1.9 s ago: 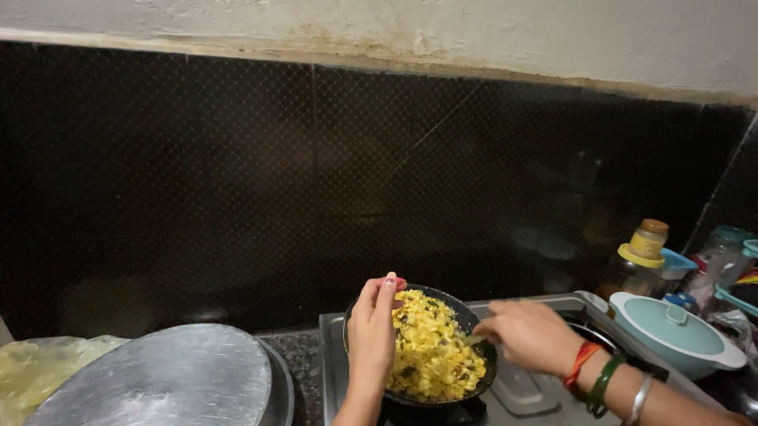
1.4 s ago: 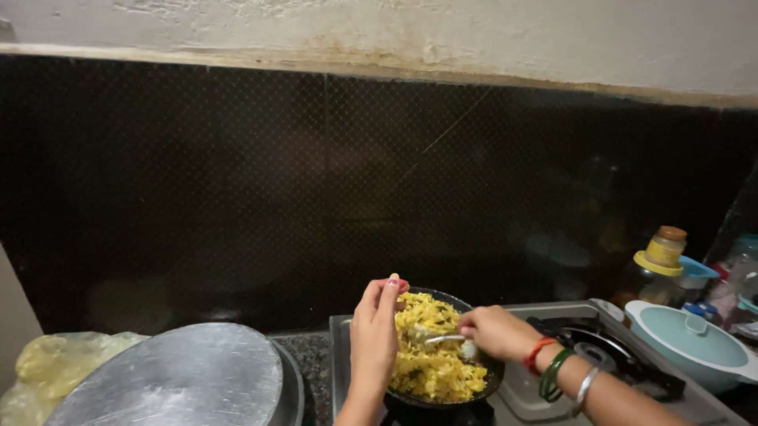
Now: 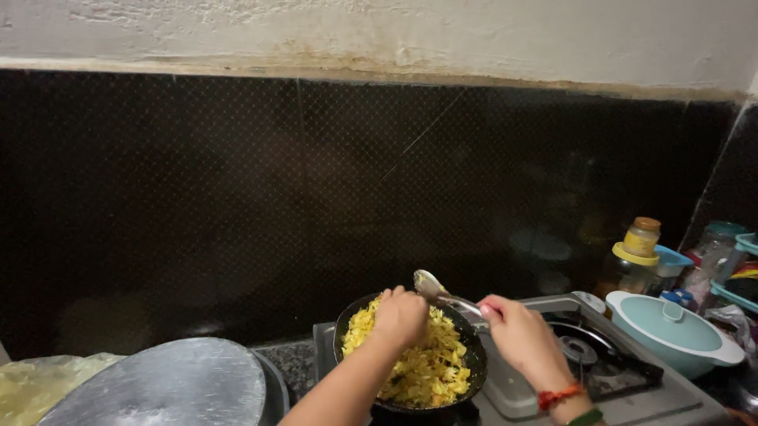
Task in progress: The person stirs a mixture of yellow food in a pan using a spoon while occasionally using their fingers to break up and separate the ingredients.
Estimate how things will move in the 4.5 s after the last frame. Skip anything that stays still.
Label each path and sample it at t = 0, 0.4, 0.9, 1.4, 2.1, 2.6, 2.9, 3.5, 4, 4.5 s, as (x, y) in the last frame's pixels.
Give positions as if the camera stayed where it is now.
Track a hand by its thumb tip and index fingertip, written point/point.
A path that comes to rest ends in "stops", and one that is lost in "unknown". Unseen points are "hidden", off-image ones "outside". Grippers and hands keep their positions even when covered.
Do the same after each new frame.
metal spoon: (445, 295) (453, 258) (452, 268) (445, 267) (430, 268) (434, 264) (432, 261) (423, 272) (420, 289) (438, 311)
left hand: (417, 326)/(415, 320) (419, 315)/(397, 306) (420, 313)/(416, 310) (421, 310)/(425, 312) (414, 316)/(424, 326) (417, 311)/(429, 324) (416, 310)/(429, 319) (415, 304)/(410, 324) (397, 311)/(382, 317) (395, 307)/(385, 320)
right hand: (484, 307)/(481, 315) (497, 265)/(491, 272) (480, 298)/(476, 296) (439, 316)/(424, 298) (426, 329)/(424, 311) (433, 322)/(430, 313) (432, 317)/(426, 304) (430, 311)/(431, 305) (443, 310)/(440, 277) (456, 326)/(457, 310)

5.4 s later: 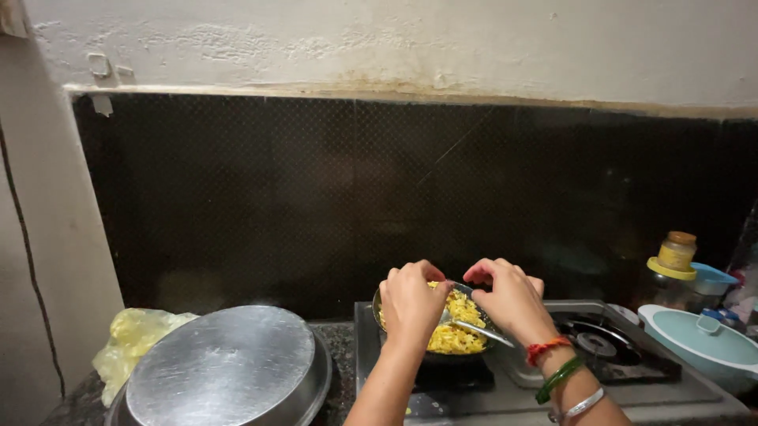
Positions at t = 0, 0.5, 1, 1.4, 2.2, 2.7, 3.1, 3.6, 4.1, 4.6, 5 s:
metal spoon: (464, 324) (464, 324) (457, 321) (464, 280) (456, 306) (469, 291) (463, 325) (450, 295) (428, 334) (448, 308) (435, 311)
left hand: (450, 283)/(437, 282) (447, 281)/(438, 268) (450, 278)/(443, 268) (424, 253)/(418, 262) (406, 265)/(403, 268) (407, 267)/(403, 272) (404, 267)/(401, 272) (402, 268)/(400, 272) (389, 266)/(385, 264) (391, 265)/(388, 268) (397, 261)/(395, 265)
right hand: (474, 291)/(471, 280) (476, 313)/(471, 302) (474, 330)/(473, 322) (482, 287)/(481, 282) (459, 305)/(459, 309) (493, 286)/(490, 285) (472, 324)/(475, 324) (480, 292)/(480, 302) (454, 323)/(454, 329) (457, 309)/(456, 306) (459, 311)/(460, 309)

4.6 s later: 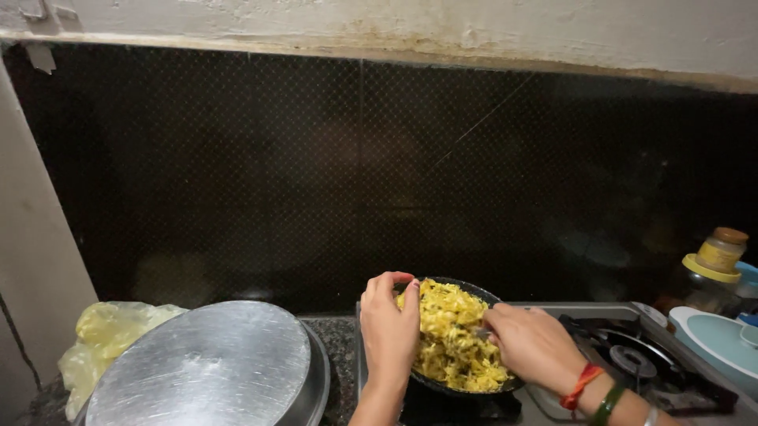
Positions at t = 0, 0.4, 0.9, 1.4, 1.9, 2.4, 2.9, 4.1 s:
metal spoon: (481, 335) (465, 337) (468, 279) (460, 294) (460, 304) (466, 304) (495, 301) (513, 291)
left hand: (412, 282)/(407, 283) (420, 277)/(415, 280) (402, 250)/(410, 260) (395, 255)/(407, 264) (408, 260)/(420, 272) (415, 260)/(427, 274) stops
right hand: (491, 334)/(489, 327) (494, 336)/(493, 331) (497, 278)/(487, 278) (480, 284)/(467, 288) (501, 291)/(474, 291) (489, 302)/(469, 302) (527, 297)/(508, 296) (544, 296)/(522, 285)

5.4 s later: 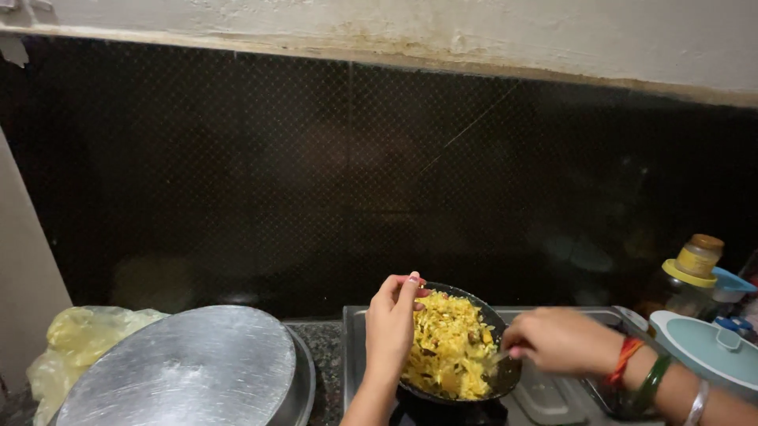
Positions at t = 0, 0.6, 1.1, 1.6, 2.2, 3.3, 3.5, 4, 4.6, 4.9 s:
metal spoon: (496, 359) (464, 311) (425, 354) (473, 354) (462, 300) (465, 318) (457, 324) (451, 272) (473, 299) (482, 281)
left hand: (414, 273)/(422, 285) (407, 273)/(415, 285) (394, 268)/(403, 276) (393, 271)/(402, 279) (391, 269)/(401, 279) (381, 268)/(392, 277) (388, 273)/(400, 280) (387, 276)/(399, 284) (393, 276)/(404, 283) (404, 277)/(415, 286)
right hand: (512, 356)/(506, 349) (500, 308)/(501, 321) (464, 347)/(457, 359) (489, 348)/(492, 347) (492, 306)/(487, 305) (494, 292)/(475, 303) (482, 306)/(464, 313) (486, 265)/(463, 269) (515, 283)/(492, 289) (523, 278)/(496, 272)

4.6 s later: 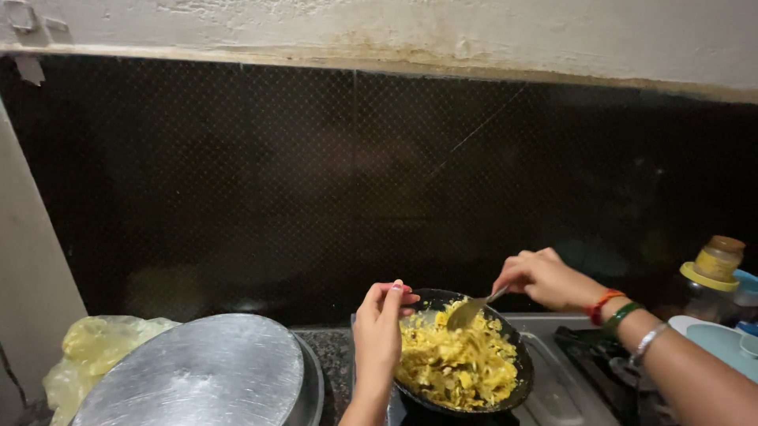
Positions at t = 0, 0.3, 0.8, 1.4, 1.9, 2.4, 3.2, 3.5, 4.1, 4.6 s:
metal spoon: (478, 304) (487, 286) (474, 306) (491, 338) (486, 311) (510, 364) (437, 336) (431, 376) (460, 352) (482, 335)
left hand: (396, 282)/(408, 290) (407, 283)/(418, 292) (410, 283)/(421, 293) (412, 284)/(423, 294) (408, 281)/(420, 289) (413, 286)/(423, 291) (401, 286)/(409, 289) (398, 286)/(407, 289) (401, 290)/(411, 294) (403, 292)/(412, 296)
right hand: (522, 288)/(498, 294) (530, 283)/(502, 277) (521, 305)/(494, 299) (492, 342)/(496, 339) (515, 307)/(513, 310) (525, 364)/(523, 364) (475, 337)/(470, 346) (473, 363)/(474, 368) (498, 360)/(499, 344) (507, 345)/(499, 347)

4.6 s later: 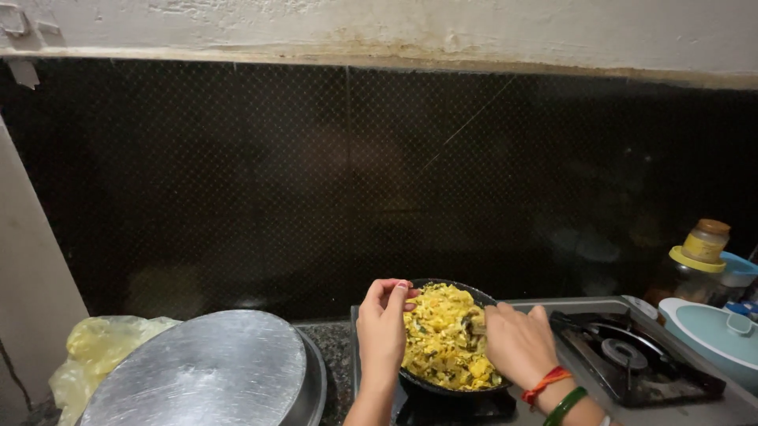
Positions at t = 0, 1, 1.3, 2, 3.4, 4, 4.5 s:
metal spoon: (478, 322) (454, 343) (485, 308) (467, 334) (469, 311) (487, 276) hidden
left hand: (400, 283)/(408, 287) (403, 285)/(411, 290) (406, 288)/(414, 293) (412, 287)/(422, 290) (429, 288)/(437, 292) (458, 249)/(459, 250) (511, 293)/(503, 274)
right hand: (503, 331)/(496, 333) (489, 356)/(485, 352) (512, 324)/(510, 320) (498, 343)/(492, 339) (514, 307)/(515, 291) (506, 265)/(502, 254) (510, 287)/(506, 264)

